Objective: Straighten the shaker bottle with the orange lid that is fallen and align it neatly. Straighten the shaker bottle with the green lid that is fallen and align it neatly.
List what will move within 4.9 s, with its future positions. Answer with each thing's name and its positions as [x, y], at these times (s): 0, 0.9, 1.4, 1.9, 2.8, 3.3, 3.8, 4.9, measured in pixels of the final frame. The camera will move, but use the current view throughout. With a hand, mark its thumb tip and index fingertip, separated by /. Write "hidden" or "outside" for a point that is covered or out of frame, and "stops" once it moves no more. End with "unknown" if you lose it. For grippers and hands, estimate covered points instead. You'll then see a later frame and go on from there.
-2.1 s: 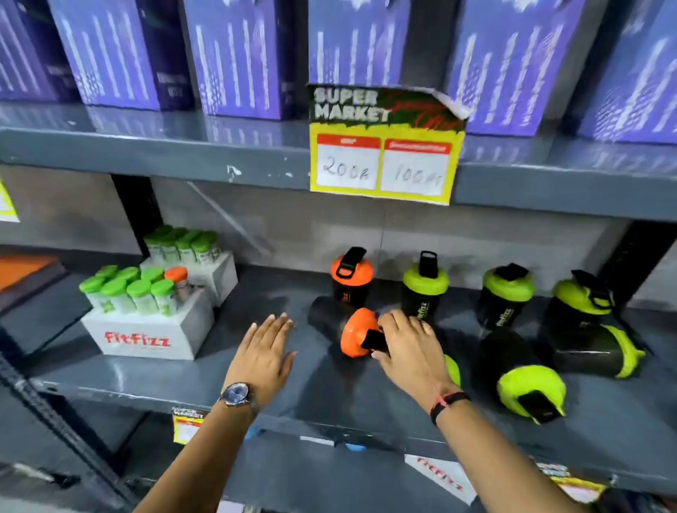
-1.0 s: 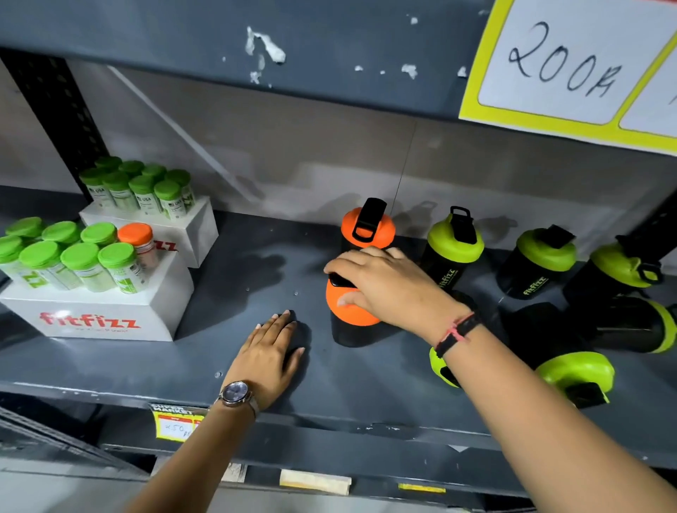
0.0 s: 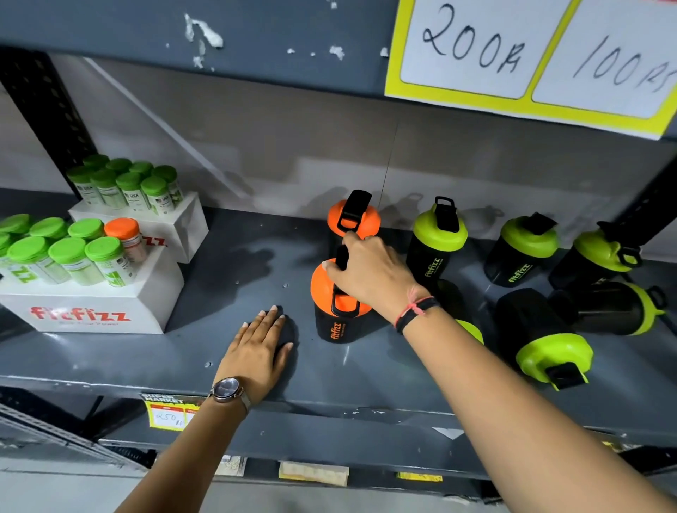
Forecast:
black shaker bottle with green lid: [457, 317] [453, 318] [443, 297] [439, 304] stops
black shaker bottle with green lid: [543, 338] [543, 338] [543, 338] [543, 338] [543, 338] [539, 310] [532, 315] [518, 310]
black shaker bottle with green lid: [611, 308] [611, 308] [611, 308] [611, 308] [611, 308] [611, 308] [611, 308] [588, 307]
left hand: [290, 341]/[279, 316] [408, 356]/[383, 336] [413, 356]/[388, 328] [406, 359]/[387, 329] [503, 374]/[475, 346] [511, 371]/[474, 332] [510, 371]/[475, 335] [597, 373]/[553, 353]
right hand: [322, 257]/[345, 244] [452, 352]/[470, 335] [449, 278]/[441, 254] [436, 266]/[452, 251] [560, 381]/[580, 367] [566, 294]/[552, 269] [547, 291]/[543, 260] [628, 339]/[648, 283]

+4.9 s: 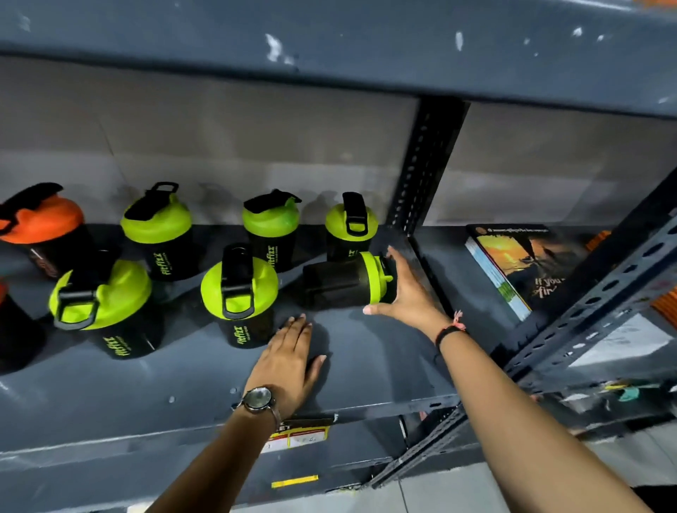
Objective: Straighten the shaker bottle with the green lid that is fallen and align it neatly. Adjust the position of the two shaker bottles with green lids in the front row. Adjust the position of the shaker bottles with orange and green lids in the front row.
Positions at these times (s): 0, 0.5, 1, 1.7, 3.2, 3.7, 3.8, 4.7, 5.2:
black shaker bottle with green lid: [243, 297] [243, 297] [243, 297] [243, 297] [265, 317] stops
black shaker bottle with green lid: [349, 281] [364, 295] [359, 299] [362, 303] [370, 310] stops
left hand: [322, 352]/[303, 337] [321, 353]/[305, 332] [321, 353]/[304, 332] [310, 364]/[300, 346] [271, 368]/[247, 331] [272, 367]/[248, 332] [272, 367]/[248, 332] [253, 387]/[218, 327] outside
right hand: [362, 310]/[388, 249] [377, 314]/[351, 246] [358, 273]/[352, 244] [383, 256]/[394, 251] [359, 360]/[369, 317] [361, 363]/[372, 322] [361, 363]/[373, 321] [366, 380]/[393, 333] [128, 398]/[154, 338]

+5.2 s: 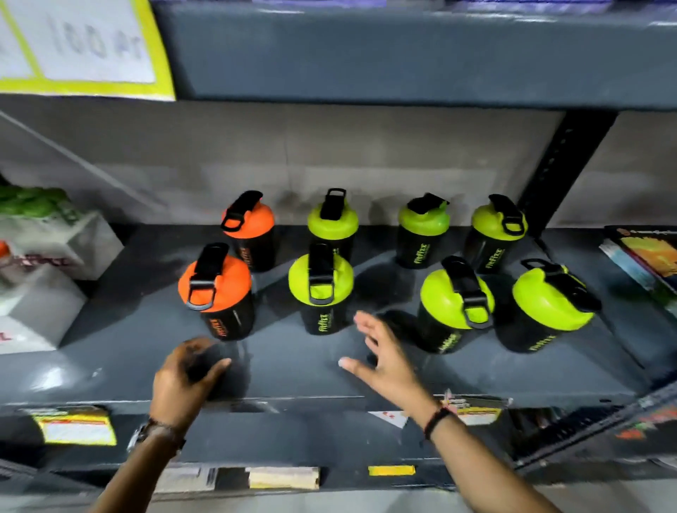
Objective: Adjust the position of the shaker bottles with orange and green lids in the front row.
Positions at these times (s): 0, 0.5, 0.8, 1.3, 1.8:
black shaker bottle with orange lid: [219, 293] [224, 292] [225, 309] stops
black shaker bottle with green lid: [322, 289] [324, 290] [328, 307] stops
left hand: [231, 365]/[215, 345] [244, 338]/[226, 305] [246, 355]/[229, 319] [239, 361]/[216, 318] [235, 361]/[217, 328]
right hand: [338, 365]/[350, 318] [318, 333]/[333, 296] [320, 351]/[335, 313] stops

